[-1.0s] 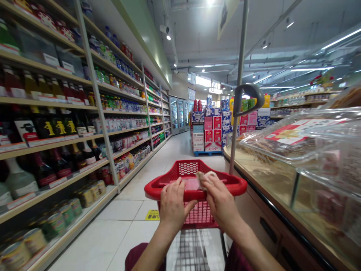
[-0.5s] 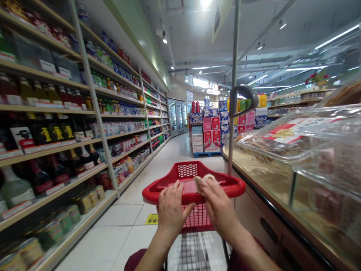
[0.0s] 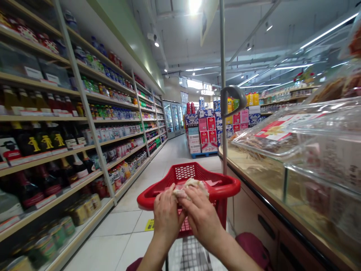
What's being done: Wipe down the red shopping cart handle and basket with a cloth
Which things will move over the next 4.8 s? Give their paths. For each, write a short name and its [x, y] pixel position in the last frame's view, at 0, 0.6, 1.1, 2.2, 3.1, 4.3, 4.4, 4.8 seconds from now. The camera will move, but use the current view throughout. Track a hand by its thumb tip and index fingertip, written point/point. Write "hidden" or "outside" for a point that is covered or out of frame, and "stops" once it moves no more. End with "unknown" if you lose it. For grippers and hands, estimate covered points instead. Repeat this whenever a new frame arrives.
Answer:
white cloth: [191, 188] [225, 174] [203, 185] [198, 185] [200, 180] [197, 181] [185, 185] [192, 183]
left hand: [184, 202]/[180, 188] [188, 202]/[180, 187] [188, 202]/[180, 187] [194, 193]/[195, 180] [198, 187]/[200, 178] [199, 191]/[204, 182] [187, 192]/[192, 184] [191, 193]/[196, 184]
right hand: [196, 204]/[184, 191] [229, 171]/[223, 171] [207, 201]/[194, 188] [203, 187]/[204, 170] [204, 187]/[205, 170] [205, 191]/[206, 173] stops

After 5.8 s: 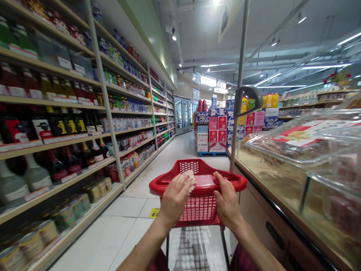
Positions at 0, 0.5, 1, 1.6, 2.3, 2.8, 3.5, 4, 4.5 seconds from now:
red shopping cart: [196, 194] [196, 194] [196, 195] [195, 188] [191, 193] [196, 199] [196, 204] [194, 203] [194, 200]
white cloth: [188, 180] [189, 179] [175, 180] [203, 185] [212, 184] [203, 195] [166, 204] [177, 207] [210, 206]
left hand: [194, 191]/[201, 181] [187, 189]/[193, 181] [179, 187]/[185, 179] [203, 194]/[208, 187] [204, 197]/[210, 185] [195, 204]/[202, 192] [162, 211]/[168, 200] [170, 210]/[174, 195] [196, 211]/[197, 195]
right hand: [215, 191]/[216, 173] [214, 191]/[214, 175] [213, 192]/[210, 178] [225, 174]/[219, 170] [222, 185]/[219, 182] [234, 192]/[232, 192] [251, 181]/[248, 185] [245, 184]/[243, 183] [216, 207]/[214, 191]

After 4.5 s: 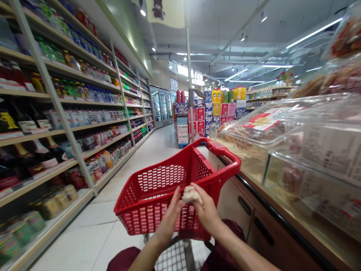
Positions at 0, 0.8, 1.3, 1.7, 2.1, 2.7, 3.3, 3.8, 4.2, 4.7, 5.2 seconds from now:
white cloth: [191, 196] [200, 203] [189, 214] [229, 158] [216, 187] [210, 181] [184, 216] [139, 212] [131, 219] [162, 200] [182, 213]
left hand: [177, 203]/[177, 187] [198, 209]/[198, 201] [191, 204]/[193, 199] [178, 198]/[175, 186] [165, 211]/[165, 191] [164, 213]/[166, 192] [158, 217]/[158, 195] [115, 227]/[124, 204] [108, 232]/[120, 207] [137, 223]/[147, 201] [147, 222]/[156, 199]
right hand: [196, 195]/[194, 180] [205, 186]/[201, 177] [192, 227]/[185, 199] [229, 170]/[224, 157] [222, 191]/[213, 181] [217, 195]/[208, 188] [186, 221]/[178, 213] [141, 232]/[130, 228] [133, 240]/[124, 234] [162, 222]/[155, 216] [180, 224]/[173, 216]

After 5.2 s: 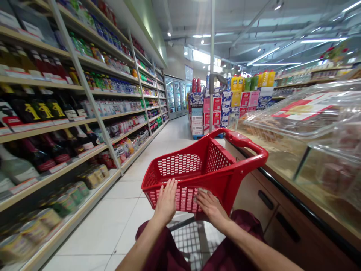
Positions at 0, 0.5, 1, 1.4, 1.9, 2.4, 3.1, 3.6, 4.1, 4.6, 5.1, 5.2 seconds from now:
white cloth: [200, 196] [213, 196] [226, 171] [248, 164] [260, 152] [246, 153] [222, 163] [226, 160] [241, 153] [239, 156] [213, 170] [205, 174]
left hand: [168, 200]/[176, 181] [177, 197]/[185, 179] [177, 198]/[184, 180] [177, 197]/[184, 179] [177, 198]/[184, 180] [179, 199]/[185, 180] [179, 200]/[185, 182] [181, 200]/[185, 181] [185, 201]/[186, 182] stops
right hand: [199, 205]/[192, 198] [218, 199]/[210, 190] [236, 185]/[228, 176] [255, 178]/[248, 167] [251, 157]/[246, 153] [241, 160]/[235, 157] [229, 167]/[221, 163] [229, 164]/[223, 160] [236, 162]/[231, 157] [238, 163]/[233, 156] [217, 173]/[211, 168] [213, 175]/[206, 170]

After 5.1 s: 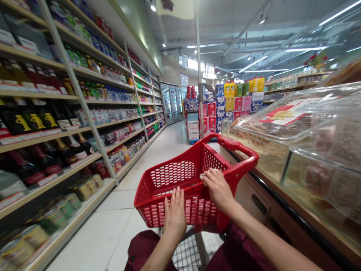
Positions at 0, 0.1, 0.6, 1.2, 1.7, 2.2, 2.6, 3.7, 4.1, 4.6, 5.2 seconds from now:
white cloth: [205, 177] [197, 182] [202, 174] [203, 173] [204, 173] [190, 179] [195, 185] [175, 192] [158, 198] [169, 195] [181, 193]
left hand: [181, 211]/[182, 191] [180, 211]/[182, 191] [176, 212]/[179, 190] [175, 212]/[175, 191] [172, 213]/[171, 193] [172, 210]/[171, 191] [191, 191]/[194, 178] [174, 191]/[176, 184] [158, 198]/[161, 190] [167, 196]/[170, 188] [177, 194]/[181, 186]
right hand: [209, 181]/[203, 175] [205, 183]/[198, 178] [206, 179]/[200, 174] [201, 180]/[197, 175] [204, 179]/[199, 174] [193, 186]/[188, 176] [202, 192]/[195, 177] [202, 186]/[196, 175] [201, 190]/[195, 178] [201, 192]/[195, 181] [201, 193]/[196, 182]

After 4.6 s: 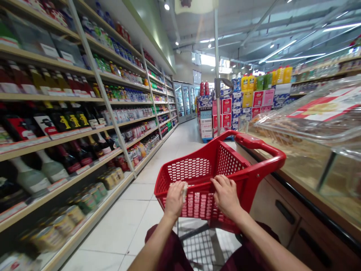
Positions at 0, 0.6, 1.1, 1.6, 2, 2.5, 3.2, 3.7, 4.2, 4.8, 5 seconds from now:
white cloth: [184, 190] [196, 190] [202, 190] [192, 191] [196, 191] [200, 190] [172, 194] [179, 194] [178, 194] [182, 192] [201, 189]
left hand: [181, 191]/[185, 183] [192, 190]/[195, 183] [198, 190]/[201, 182] [187, 192]/[191, 184] [193, 191]/[196, 183] [195, 191]/[199, 183] [173, 194]/[177, 185] [180, 193]/[184, 186] [178, 194]/[182, 186] [185, 192]/[188, 185] [198, 190]/[202, 183]

